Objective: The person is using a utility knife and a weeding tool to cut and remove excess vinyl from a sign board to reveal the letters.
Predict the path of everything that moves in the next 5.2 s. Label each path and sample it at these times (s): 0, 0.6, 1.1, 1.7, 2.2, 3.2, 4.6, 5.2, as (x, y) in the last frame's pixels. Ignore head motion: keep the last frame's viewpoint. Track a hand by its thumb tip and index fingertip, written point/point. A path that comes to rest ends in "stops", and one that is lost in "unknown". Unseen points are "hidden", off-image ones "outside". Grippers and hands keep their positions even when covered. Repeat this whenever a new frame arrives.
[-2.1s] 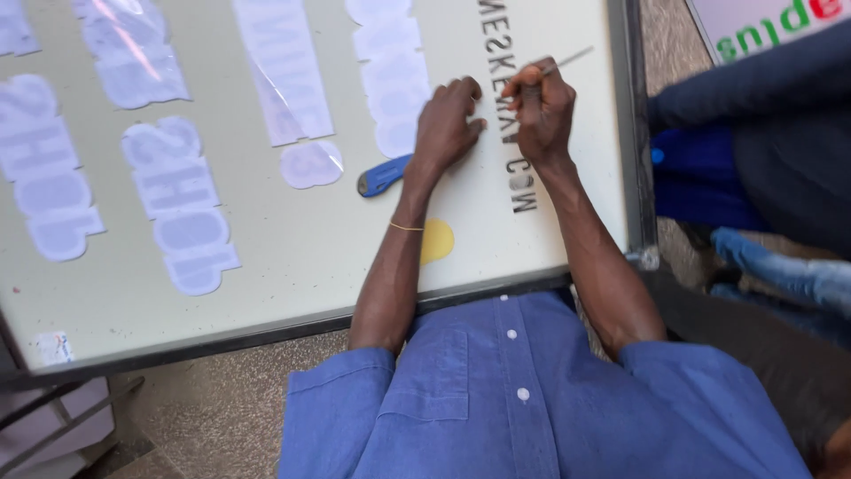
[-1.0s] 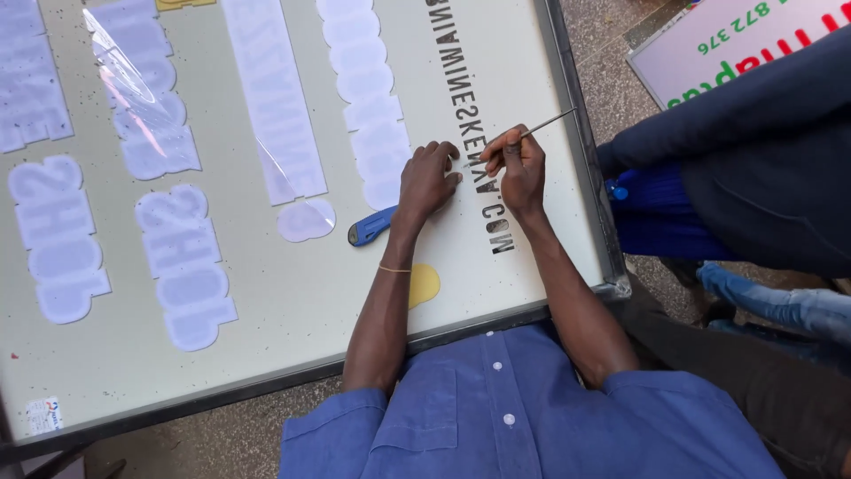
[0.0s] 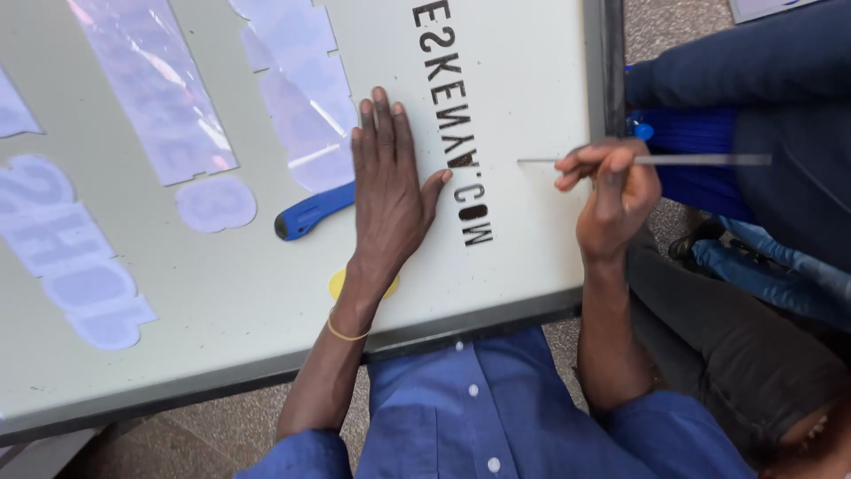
thin metal weeding tool: (636, 160) (588, 169) (608, 153) (600, 165) (605, 165) (611, 162) (590, 172) (590, 169)
left hand: (451, 165)/(398, 107) (518, 185)/(490, 119) (493, 200)/(490, 144) (452, 139)/(456, 129) (450, 128)/(453, 126) (438, 113)/(442, 133) (466, 123)/(465, 102) (452, 126)/(454, 120)
right hand: (622, 153)/(585, 159) (556, 155)/(532, 167) (565, 151)/(554, 156) (555, 164)/(550, 171) (560, 161)/(552, 176) (563, 166)/(556, 169) (549, 174)/(544, 180) (553, 169)/(545, 174)

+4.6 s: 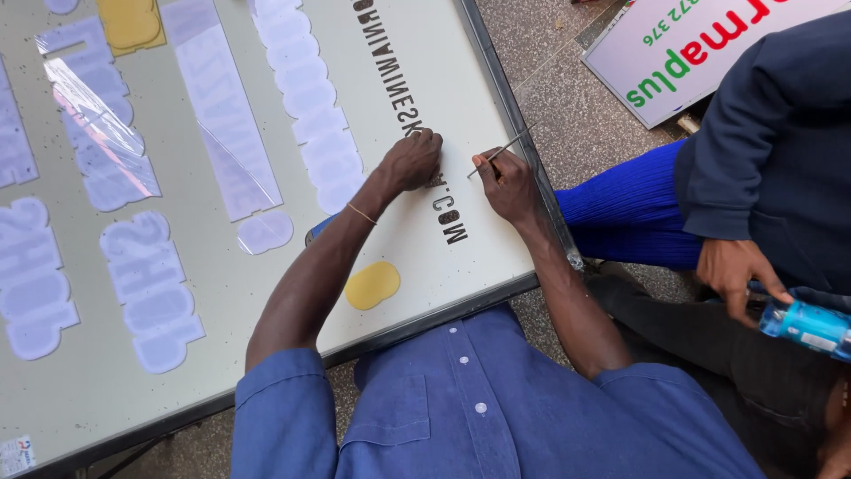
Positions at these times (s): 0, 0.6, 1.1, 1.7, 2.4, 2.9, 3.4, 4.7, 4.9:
thin metal weeding tool: (501, 149) (501, 148) (502, 147) (500, 151) (497, 142) (467, 136) (441, 113) (434, 114) (432, 143)
left hand: (432, 165)/(429, 152) (420, 161)/(421, 157) (428, 163)/(428, 158) (428, 158)/(425, 162) (413, 168)/(405, 179) (421, 188)/(411, 181) stops
right hand: (476, 154)/(477, 164) (478, 151)/(477, 161) (477, 149)/(477, 159) (477, 153)/(479, 162) (466, 144)/(462, 155) (436, 141)/(442, 159) (422, 115)/(423, 127) (413, 125)/(425, 133) (411, 137)/(412, 137)

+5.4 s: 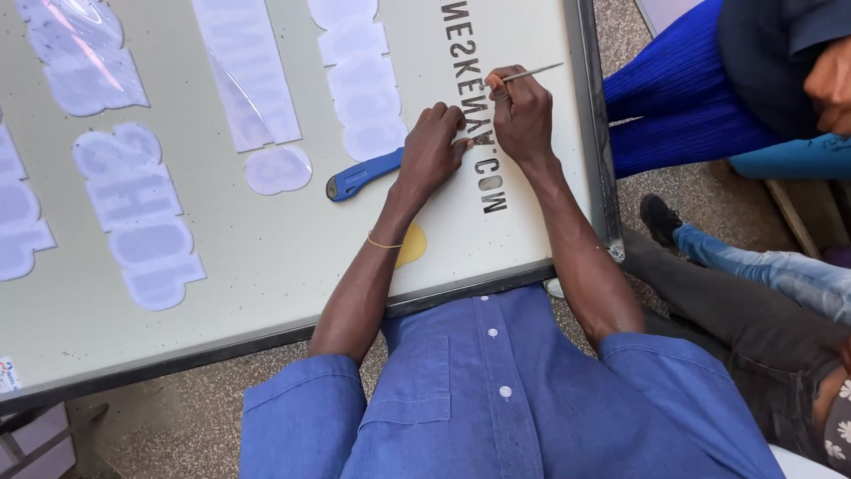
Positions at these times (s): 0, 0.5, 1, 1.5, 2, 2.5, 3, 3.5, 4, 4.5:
thin metal weeding tool: (521, 75) (521, 67) (524, 100) (520, 76) (555, 64) (537, 62) (533, 64) (524, 70) (528, 86) (536, 62)
left hand: (467, 141)/(459, 130) (469, 140)/(459, 130) (468, 140)/(461, 129) (469, 140)/(461, 130) (471, 127)/(461, 87) (469, 116)/(467, 100) (465, 114)/(474, 79) (467, 113)/(476, 84) (477, 111)/(481, 63) (471, 103)/(467, 87)
right hand: (497, 76)/(490, 85) (497, 71)/(493, 80) (500, 74)/(492, 74) (505, 67)/(497, 75) (520, 54)/(503, 64) (507, 64)/(500, 75) (505, 65)/(497, 74) (499, 67)/(491, 73) (503, 71)/(493, 67) (512, 60)/(501, 68)

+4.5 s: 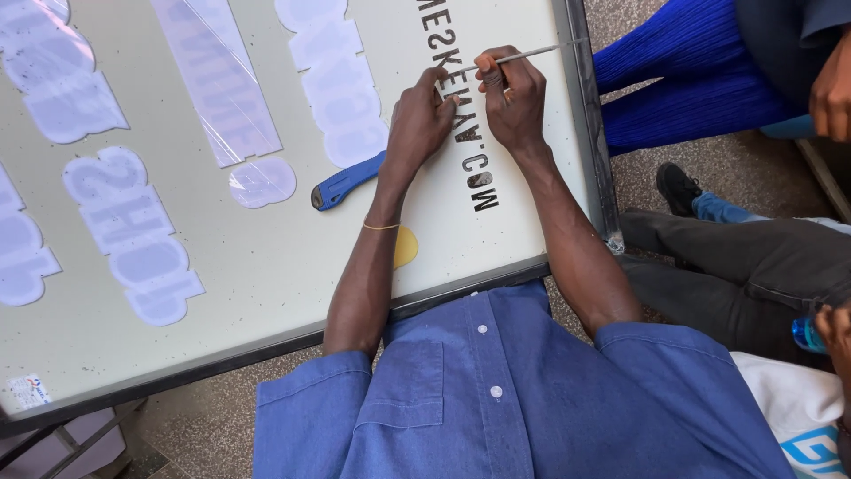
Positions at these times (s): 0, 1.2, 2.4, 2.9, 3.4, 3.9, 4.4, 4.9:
thin metal weeding tool: (512, 57) (515, 42) (524, 23) (493, 38) (518, 36) (474, 53) (507, 51) (482, 60)
left hand: (451, 101)/(447, 83) (479, 117)/(453, 79) (448, 97)/(431, 110) (456, 123)/(447, 120) (463, 135)/(453, 129) stops
right hand: (485, 58)/(477, 65) (475, 53)/(467, 65) (495, 26)/(488, 47) (463, 52)/(460, 68) (479, 46)/(470, 64) (455, 56)/(453, 66) (489, 42)/(491, 46) (451, 70)/(468, 84)

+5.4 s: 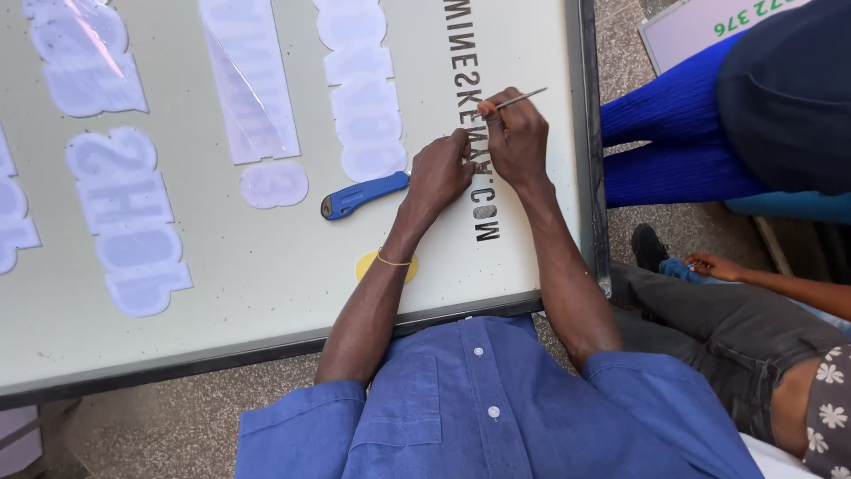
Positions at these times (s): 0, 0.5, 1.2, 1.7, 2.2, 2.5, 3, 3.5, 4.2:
thin metal weeding tool: (508, 102) (527, 96) (511, 102) (504, 122) (510, 129) (503, 131) (522, 100) (501, 104) (506, 88)
left hand: (467, 166)/(464, 156) (477, 166)/(466, 135) (478, 159)/(468, 115) (466, 153)/(470, 121) (470, 151)/(469, 124) (470, 156)/(475, 119) (459, 147)/(446, 149) (476, 187)/(469, 176) (476, 186)/(465, 178)
right hand: (484, 102)/(487, 114) (500, 98)/(488, 114) (484, 102)/(482, 116) (483, 120)/(477, 122) (498, 129)/(477, 121) (482, 121)/(474, 120) (491, 102)/(489, 103) (474, 107)/(472, 113) (480, 93)/(474, 94)

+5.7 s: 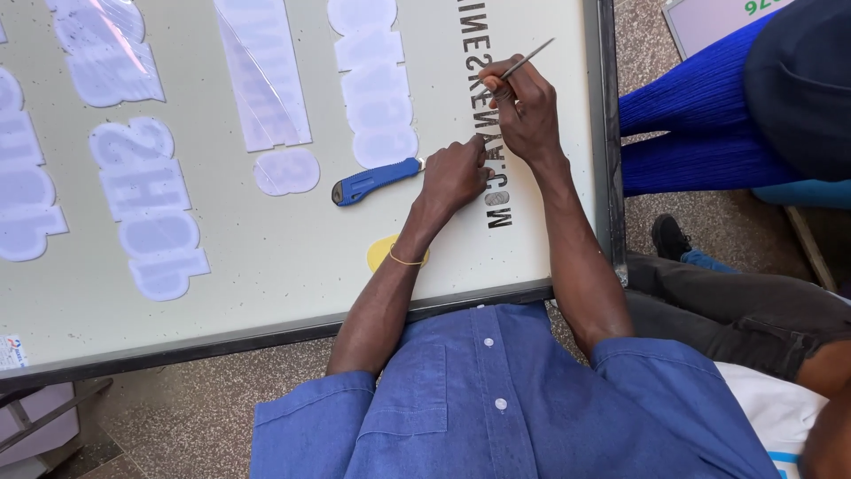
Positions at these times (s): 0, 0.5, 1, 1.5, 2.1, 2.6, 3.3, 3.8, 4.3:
thin metal weeding tool: (513, 69) (518, 60) (495, 70) (524, 61) (493, 78) (544, 68) (580, 53) (591, 52) (555, 65)
blue utility knife: (379, 178) (379, 178) (379, 178) (379, 178) (379, 178) (379, 178) (384, 186) (384, 184) (376, 201)
left hand: (484, 170)/(476, 165) (487, 170)/(476, 164) (488, 171)/(476, 164) (485, 170)/(476, 163) (490, 172)/(480, 162) (485, 171)/(477, 162) (524, 158)/(500, 104) (516, 137)/(476, 84) (528, 164)/(535, 137)
right hand: (489, 75)/(482, 74) (490, 72)/(483, 77) (476, 80)/(475, 84) (496, 70)/(489, 73) (477, 90)/(473, 99) (511, 72)/(503, 81) (566, 50)/(550, 53) (560, 48)/(543, 55) (539, 58)/(521, 63)

